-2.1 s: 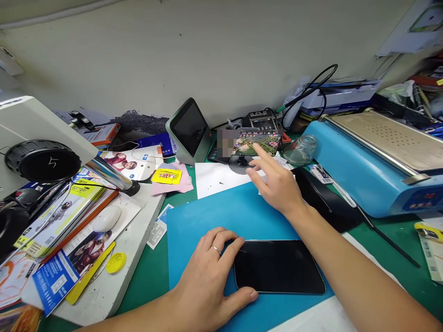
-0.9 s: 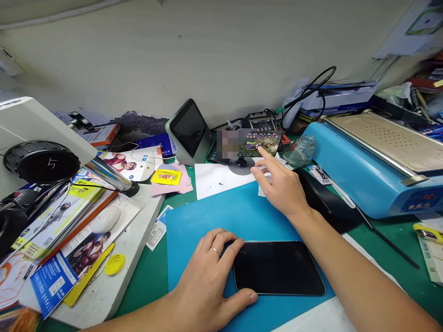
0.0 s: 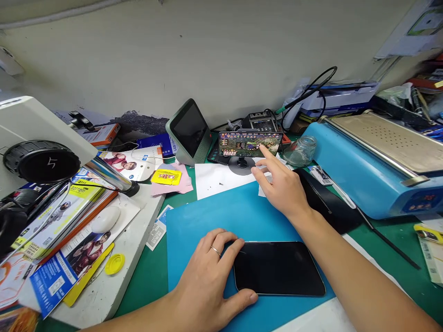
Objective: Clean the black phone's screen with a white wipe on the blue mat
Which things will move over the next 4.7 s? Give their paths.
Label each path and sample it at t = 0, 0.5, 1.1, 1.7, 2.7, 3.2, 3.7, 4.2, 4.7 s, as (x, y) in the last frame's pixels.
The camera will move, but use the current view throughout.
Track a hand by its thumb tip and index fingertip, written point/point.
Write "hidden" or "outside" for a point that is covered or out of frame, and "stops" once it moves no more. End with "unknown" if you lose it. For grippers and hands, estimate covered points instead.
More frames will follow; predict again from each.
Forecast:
right hand: (255, 169)/(254, 169) (248, 175)/(248, 180) (260, 170)/(258, 178) (265, 169)/(262, 178) (258, 167)/(256, 163) (262, 166)/(261, 164) (255, 171)/(254, 174) (242, 179)/(241, 176) (249, 169)/(246, 159)

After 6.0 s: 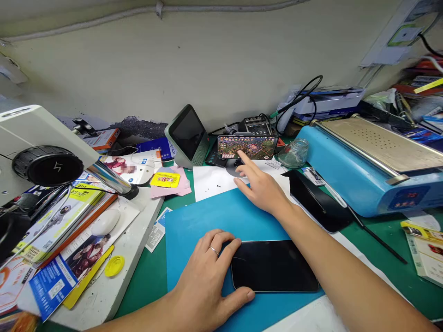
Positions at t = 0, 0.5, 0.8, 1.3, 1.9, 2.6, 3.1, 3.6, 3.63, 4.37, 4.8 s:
right hand: (237, 179)/(236, 176) (238, 182)/(236, 178) (245, 175)/(243, 170) (238, 180)/(236, 175) (237, 180)/(235, 176) (242, 176)/(240, 173) (247, 175)/(244, 179) (255, 170)/(252, 173) (254, 171)/(251, 175) (256, 170)/(254, 175) (240, 175)/(237, 172)

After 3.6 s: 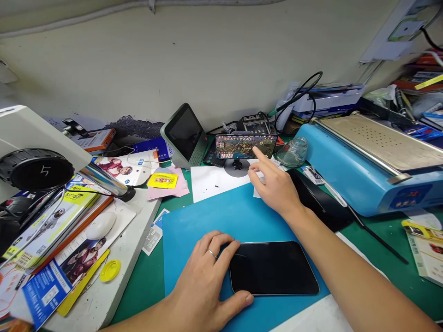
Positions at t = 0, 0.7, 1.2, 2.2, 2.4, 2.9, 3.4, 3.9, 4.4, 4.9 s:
white wipe: (258, 193) (258, 193) (258, 193) (258, 193) (258, 193) (267, 198) (277, 270) (262, 280) (253, 257) (294, 278)
left hand: (247, 290)/(243, 244) (248, 291)/(243, 244) (248, 291)/(243, 246) (248, 292)/(245, 246) (248, 291)/(244, 246) (249, 294)/(243, 250) (247, 294)/(240, 241) (241, 296)/(236, 232) (239, 283)/(235, 233) (247, 294)/(241, 245)
right hand: (252, 171)/(249, 175) (254, 170)/(252, 175) (238, 175)/(235, 172) (276, 273)/(258, 249) (275, 216)/(269, 196) (271, 210)/(270, 218) (260, 322)/(261, 261) outside/(246, 282) outside/(233, 251) (274, 328)/(282, 268)

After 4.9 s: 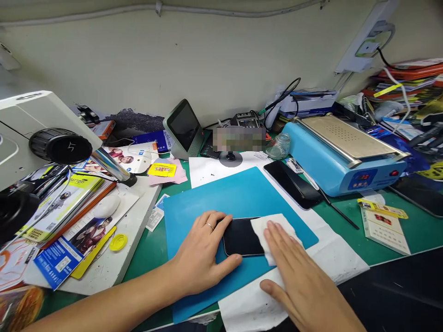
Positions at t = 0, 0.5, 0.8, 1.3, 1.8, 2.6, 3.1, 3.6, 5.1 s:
white wipe: (274, 235) (250, 238) (270, 234) (249, 243) (241, 225) (241, 228) (271, 226) (238, 223) (241, 229)
left hand: (238, 253)/(234, 217) (237, 251)/(236, 214) (238, 252)/(236, 217) (240, 250)/(237, 220) (237, 245)/(234, 210) (236, 247)/(235, 212) (240, 247)/(236, 213) (233, 242)/(232, 209) (224, 249)/(228, 207)
right hand: (259, 276)/(266, 230) (229, 296)/(236, 237) (249, 276)/(263, 228) (234, 303)/(241, 243) (211, 281)/(223, 217) (211, 284)/(223, 221) (253, 262)/(264, 218) (201, 287)/(217, 220) (208, 285)/(223, 219)

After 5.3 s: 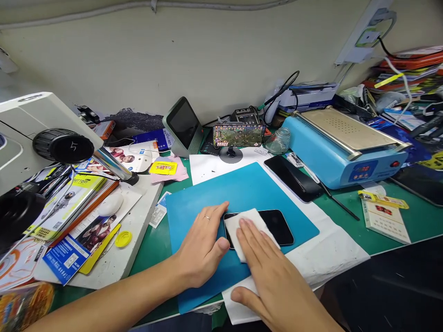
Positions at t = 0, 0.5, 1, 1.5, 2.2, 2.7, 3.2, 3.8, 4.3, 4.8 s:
white wipe: (248, 231) (245, 224) (274, 219) (244, 197) (244, 197) (244, 197) (244, 197) (244, 197) (242, 225) (240, 220)
clear glass screen protector with black rim: (271, 227) (271, 227) (271, 227) (271, 227) (236, 232) (236, 233) (261, 214) (250, 181) stops
left hand: (230, 241)/(231, 203) (230, 242)/(231, 205) (231, 242)/(232, 205) (218, 237)/(221, 193) (227, 239)/(228, 200) (227, 238)/(228, 200) (226, 237)/(227, 201) (230, 236)/(230, 202) (230, 238)/(230, 204) (228, 241)/(231, 204)
right hand: (231, 288)/(236, 228) (220, 269)/(226, 221) (290, 230)/(270, 216) (232, 230)/(226, 212) (237, 246)/(229, 224) (238, 244)/(228, 224) (253, 232)/(235, 196) (242, 168)/(240, 170) (261, 236)/(256, 237) (209, 275)/(221, 217)

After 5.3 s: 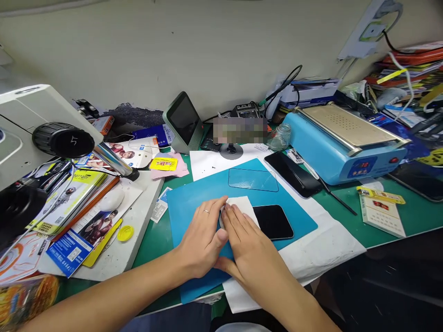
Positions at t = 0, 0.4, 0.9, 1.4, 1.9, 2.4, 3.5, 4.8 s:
white wipe: (240, 213) (239, 221) (283, 213) (280, 231) (243, 220) (285, 214) (271, 211) (242, 230)
left hand: (227, 233)/(230, 198) (227, 233)/(229, 197) (228, 233)/(230, 199) (230, 234)/(232, 200) (227, 235)/(231, 200) (229, 234)/(232, 200) (229, 235)/(232, 200) (220, 226)/(228, 198)
right hand: (209, 261)/(221, 213) (209, 282)/(219, 227) (266, 247)/(267, 207) (259, 293)/(266, 233) (211, 271)/(222, 219) (263, 253)/(271, 212) (247, 246)/(251, 206) (210, 287)/(221, 230)

